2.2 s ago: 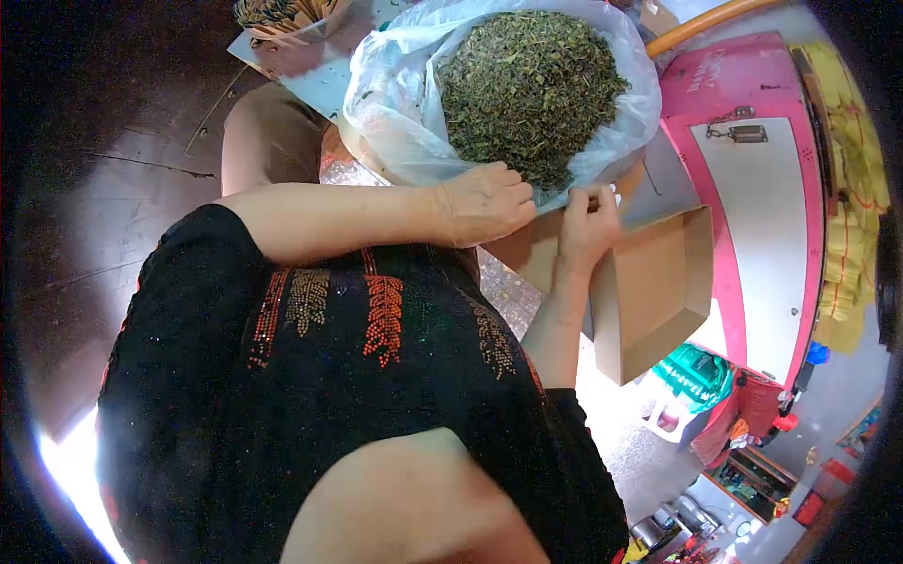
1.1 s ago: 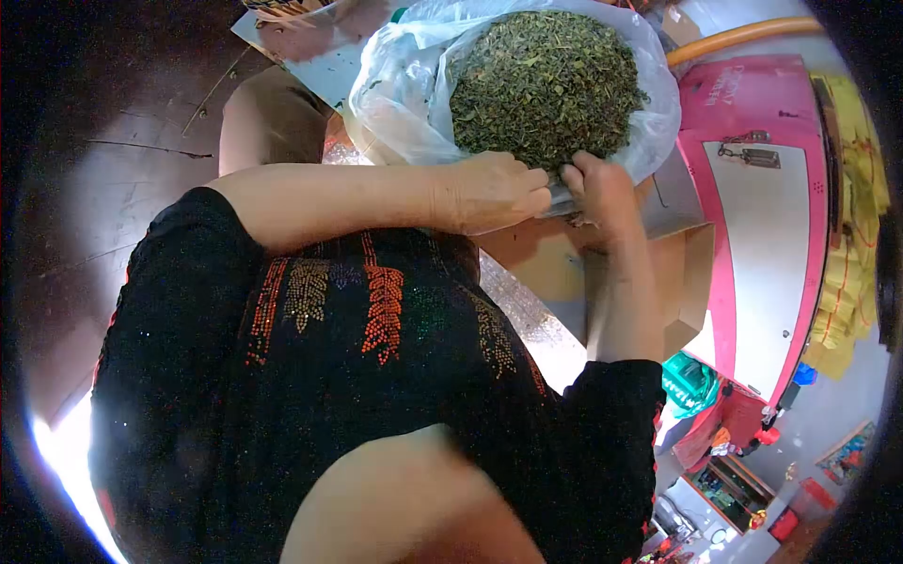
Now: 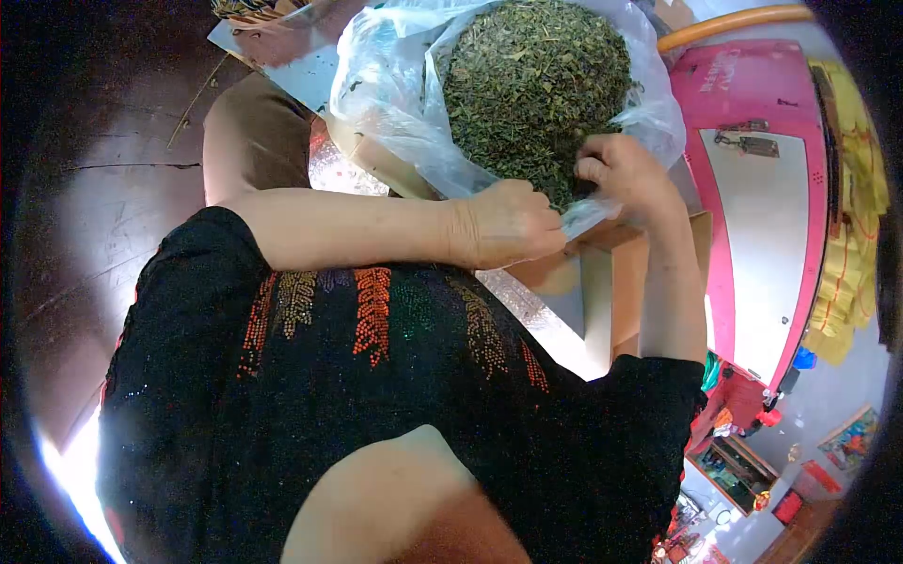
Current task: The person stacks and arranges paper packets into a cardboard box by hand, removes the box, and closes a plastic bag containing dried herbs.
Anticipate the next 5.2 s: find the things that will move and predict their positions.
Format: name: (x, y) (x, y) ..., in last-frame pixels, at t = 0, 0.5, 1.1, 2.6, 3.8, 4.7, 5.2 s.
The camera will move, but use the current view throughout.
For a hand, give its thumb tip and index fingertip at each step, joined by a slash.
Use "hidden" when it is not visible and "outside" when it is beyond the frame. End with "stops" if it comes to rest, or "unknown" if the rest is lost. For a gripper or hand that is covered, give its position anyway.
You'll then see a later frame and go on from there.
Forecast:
plastic bag of dried herbs: (519, 99) (524, 100) (526, 96) (527, 100) (523, 105) (537, 102) (554, 82)
left hand: (532, 249)/(536, 241) (534, 232)/(542, 220) (507, 217)/(514, 204) (471, 137)/(480, 129) (437, 196)/(455, 186) (466, 187)/(489, 181) (484, 237)/(488, 227)
right hand: (582, 171)/(589, 167) (574, 205)/(580, 202) (579, 204)/(567, 184) (582, 189)/(589, 196) (505, 167)/(509, 179) (520, 187)/(510, 178) (529, 116)/(516, 41)

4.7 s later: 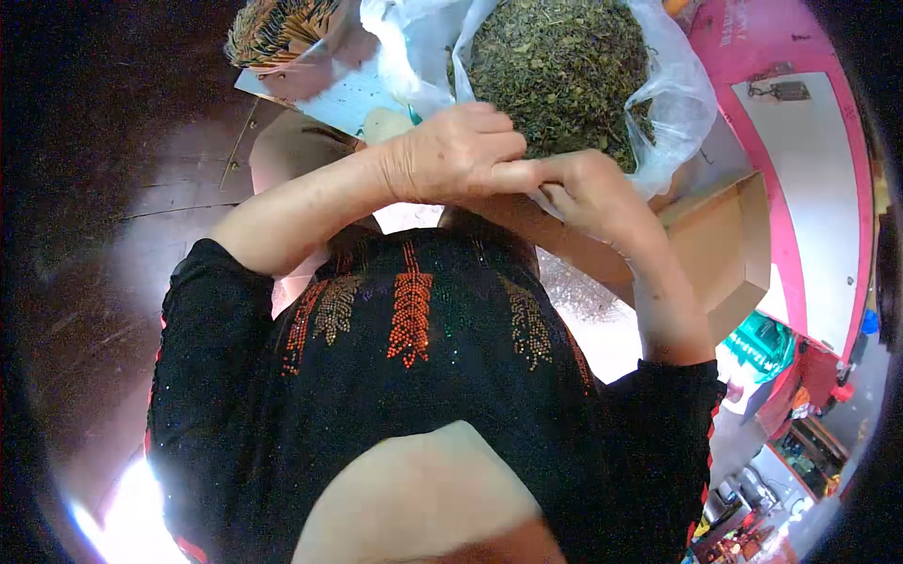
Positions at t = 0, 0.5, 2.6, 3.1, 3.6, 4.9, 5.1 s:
plastic bag of dried herbs: (553, 85) (564, 63) (588, 90) hidden hidden (545, 49) (545, 49)
green plastic spoon: (415, 116) (415, 116) (415, 116) (415, 116) (415, 116) (359, 54) (325, 62)
left hand: (503, 181)/(523, 170) (528, 227)/(529, 216) (651, 0)/outside unknown
right hand: (558, 173)/(546, 166) (542, 99)/(506, 29) (523, 218)/(570, 181) unknown

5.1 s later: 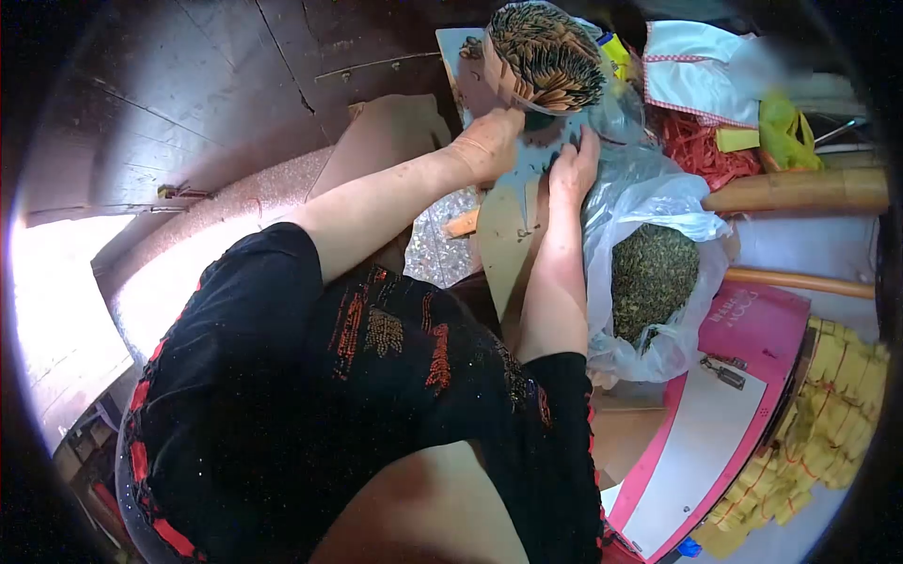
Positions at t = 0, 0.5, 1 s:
left hand: (508, 139)/(514, 127) (510, 127)/(515, 116) (463, 169)/(462, 180)
right hand: (573, 144)/(586, 127) (515, 175)/(529, 150) (498, 248)/(546, 229)

